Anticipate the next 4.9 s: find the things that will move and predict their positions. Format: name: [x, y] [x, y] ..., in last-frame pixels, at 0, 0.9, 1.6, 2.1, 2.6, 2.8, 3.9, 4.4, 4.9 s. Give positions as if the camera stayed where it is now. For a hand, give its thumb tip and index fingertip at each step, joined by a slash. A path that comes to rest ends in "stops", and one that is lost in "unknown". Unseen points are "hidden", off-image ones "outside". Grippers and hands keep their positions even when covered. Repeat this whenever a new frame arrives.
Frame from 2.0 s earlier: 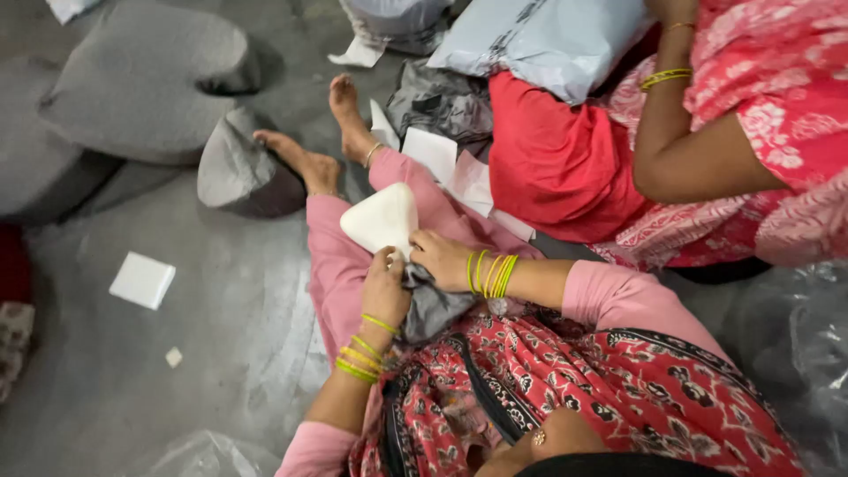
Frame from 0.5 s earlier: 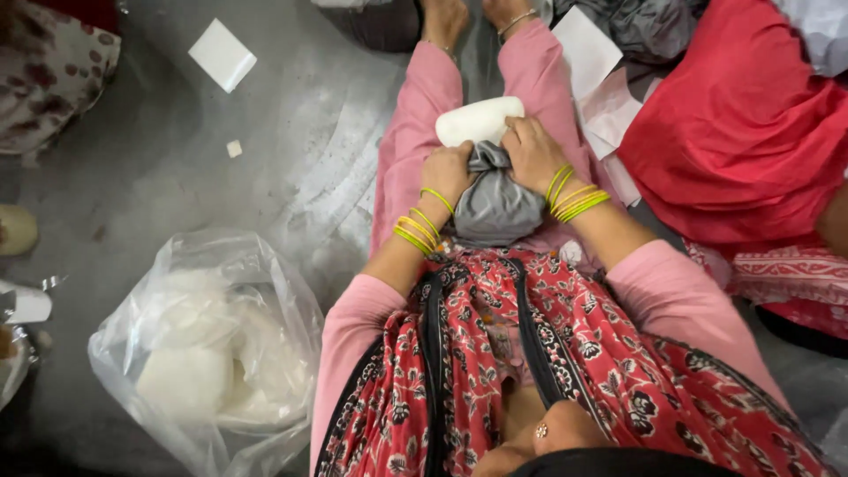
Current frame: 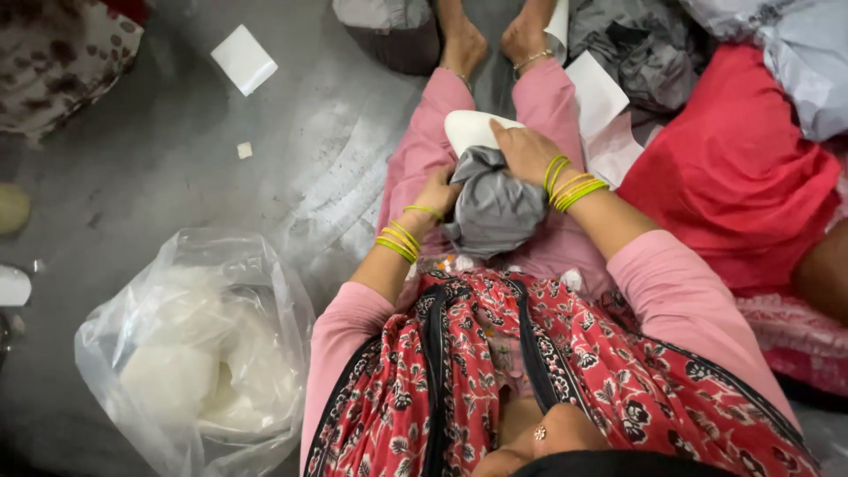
white foam cushion insert: [477, 133] [497, 162] [522, 153] [525, 153] [510, 165] [497, 167] [507, 168] [518, 169] [511, 167]
grey fabric cushion cover: [494, 205] [495, 237] [512, 226] [521, 226] [523, 238] [520, 241] [526, 237] [541, 234] [532, 232]
left hand: [473, 183]/[476, 171] [480, 184]/[499, 162] [510, 187]/[521, 161] [510, 182]/[512, 162] [500, 206]/[503, 187] [496, 211]/[498, 189] [506, 204]/[510, 194] [519, 212]/[508, 195] [505, 220]/[510, 220]
right hand: [502, 164]/[494, 121] [502, 200]/[500, 183] [529, 181]/[532, 169] [538, 191]/[539, 182] [518, 190]/[529, 187] [510, 194]/[519, 182] [516, 193]/[518, 180] [538, 186]/[545, 178] [523, 187]/[532, 175]

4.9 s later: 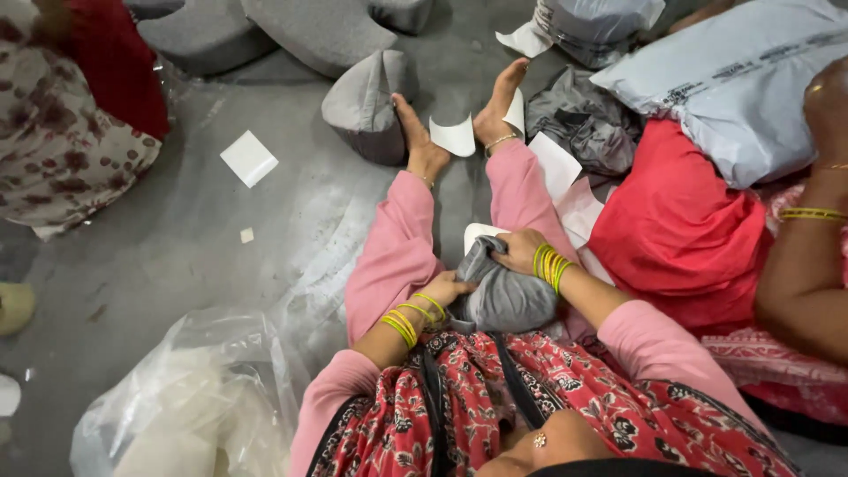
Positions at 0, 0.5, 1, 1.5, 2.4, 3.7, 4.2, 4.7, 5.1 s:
grey fabric cushion cover: [505, 293] [492, 292] [496, 296] [495, 296] [488, 303] [493, 314] [485, 304] [492, 299] [494, 294]
left hand: [479, 283]/[483, 284] [457, 275]/[459, 266] [469, 262]/[471, 254] [475, 263]/[481, 244] [462, 278]/[464, 272] [465, 299]/[473, 287] [454, 290]/[451, 259] [461, 285]/[450, 272] [452, 283]/[459, 281]
right hand: [492, 252]/[498, 242] [489, 259]/[491, 253] [490, 260]/[490, 253] [494, 248]/[492, 252] [477, 256]/[483, 251] [473, 251]/[472, 258] [467, 240]/[476, 246] [483, 265]/[489, 241] [486, 260]/[488, 237]

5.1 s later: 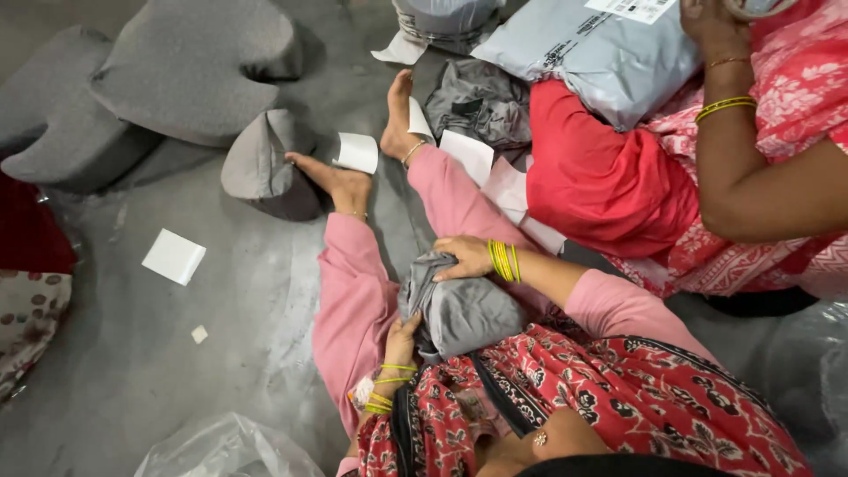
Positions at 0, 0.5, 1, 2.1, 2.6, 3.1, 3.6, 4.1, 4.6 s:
white foam cushion insert: hidden [422, 275] hidden [430, 308] [438, 310] [442, 320] [443, 323] [445, 336] [450, 336]
grey fabric cushion cover: [460, 309] [463, 327] [465, 312] [408, 253] [419, 269] [421, 275] [413, 272] [412, 281] [414, 284]
left hand: [419, 314]/[425, 308] [396, 298]/[422, 291] [435, 286]/[432, 274] [401, 297]/[380, 276] [414, 297]/[406, 289] [421, 304]/[410, 287] [418, 307]/[399, 287] [418, 325]/[404, 305] [423, 318]/[406, 312]
right hand: [438, 282]/[433, 258] [443, 308]/[441, 290] [457, 272]/[447, 262] [459, 237]/[460, 241] [439, 275]/[451, 272] [437, 289]/[441, 285] [436, 291]/[434, 282] [442, 307]/[437, 294] [441, 301]/[441, 290]

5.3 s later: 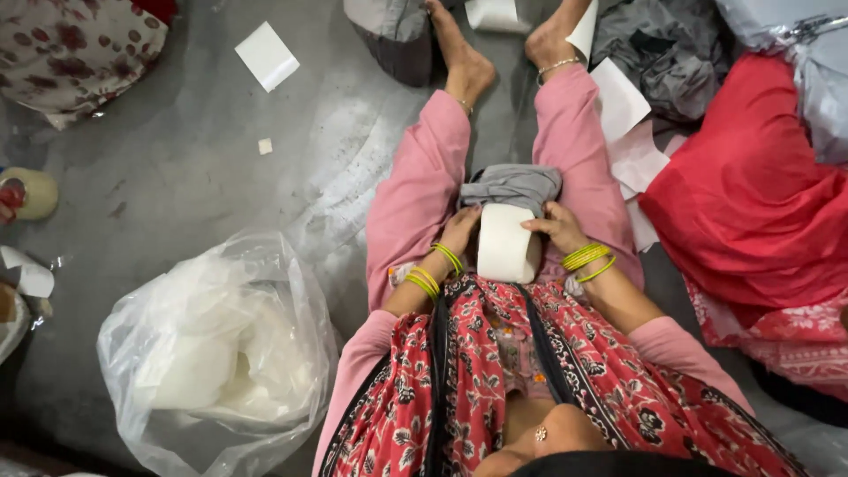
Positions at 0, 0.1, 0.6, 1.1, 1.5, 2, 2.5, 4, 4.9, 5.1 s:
white foam cushion insert: [507, 238] [509, 241] [508, 257] [504, 249] [511, 253] [504, 254] [501, 250] [506, 201] [501, 155] [495, 160]
grey fabric cushion cover: [511, 187] [510, 188] [497, 195] [501, 190] [497, 194] [503, 191] [512, 198] [500, 152] [494, 195] [488, 189]
left hand: [477, 209]/[482, 207] [486, 221]/[488, 217] [498, 234]/[479, 231] [497, 231]/[476, 226] [505, 261]/[477, 248] [500, 248]/[496, 231] [494, 241]/[488, 221] [501, 176]/[493, 176] [494, 162]/[477, 156] [487, 173]/[473, 164]
right hand: [526, 224]/[528, 217] [529, 225]/[528, 215] [512, 227]/[520, 217] [514, 236]/[515, 221] [519, 232]/[521, 227] [511, 246]/[525, 244] [508, 252]/[522, 242] [519, 172]/[523, 167] [505, 146]/[528, 135] [497, 158]/[522, 140]

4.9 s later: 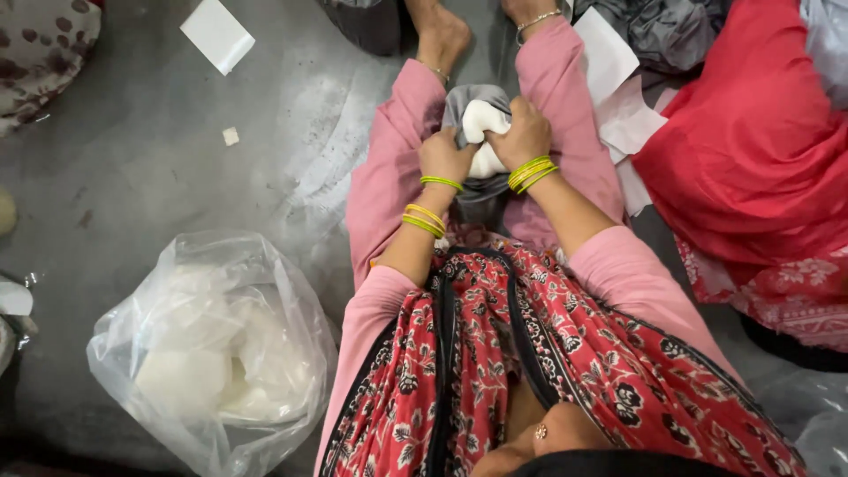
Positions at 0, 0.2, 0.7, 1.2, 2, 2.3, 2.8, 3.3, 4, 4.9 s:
white foam cushion insert: [484, 135] [477, 142] [483, 152] [506, 189] hidden hidden hidden hidden hidden hidden
grey fabric cushion cover: [480, 179] [473, 173] [479, 162] [488, 193] [490, 137] [499, 145] [488, 181] [474, 205] [475, 226] [490, 238]
left hand: [477, 143]/[458, 138] [470, 156]/[455, 148] [474, 142]/[455, 145] [474, 195]/[455, 162] [432, 117]/[445, 110] [432, 144]/[442, 126] [447, 146]/[454, 145] [439, 164]/[442, 160] [467, 189]/[474, 184] [484, 197]/[484, 196]
right hand: [487, 125]/[511, 111] [479, 139]/[504, 118] [498, 166]/[504, 151] [529, 156]/[532, 156] [535, 82]/[542, 77] [577, 81]/[567, 97] [531, 174]/[528, 143] [503, 202]/[495, 172] [479, 250]/[461, 215] [496, 221]/[475, 196]

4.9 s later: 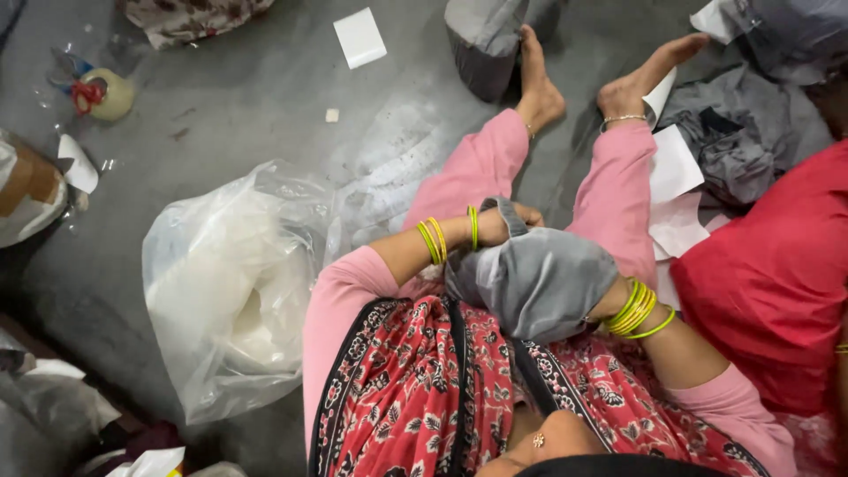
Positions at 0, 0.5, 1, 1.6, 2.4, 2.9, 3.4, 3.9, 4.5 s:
white foam cushion insert: hidden hidden hidden hidden [575, 268] [573, 251] [546, 222] hidden hidden
grey fabric cushion cover: [533, 278] [545, 264] [560, 246] [547, 210] [558, 208] [560, 208] [550, 191] [550, 186] [557, 175]
left hand: [539, 239]/[538, 239] [565, 215]/[554, 206] [507, 176]/[521, 187] [506, 193]/[482, 168] [546, 258]/[573, 193] [570, 253]/[581, 196] [531, 227]/[516, 222] [528, 231]/[519, 229] [523, 228]/[517, 230]
right hand: [546, 263]/[532, 235] [556, 287]/[546, 263] [571, 255]/[572, 230] [564, 214]/[562, 196] [580, 242]/[551, 230] [560, 256]/[551, 239] [549, 233]/[558, 219] [532, 235]/[531, 218] [522, 214]/[529, 211]

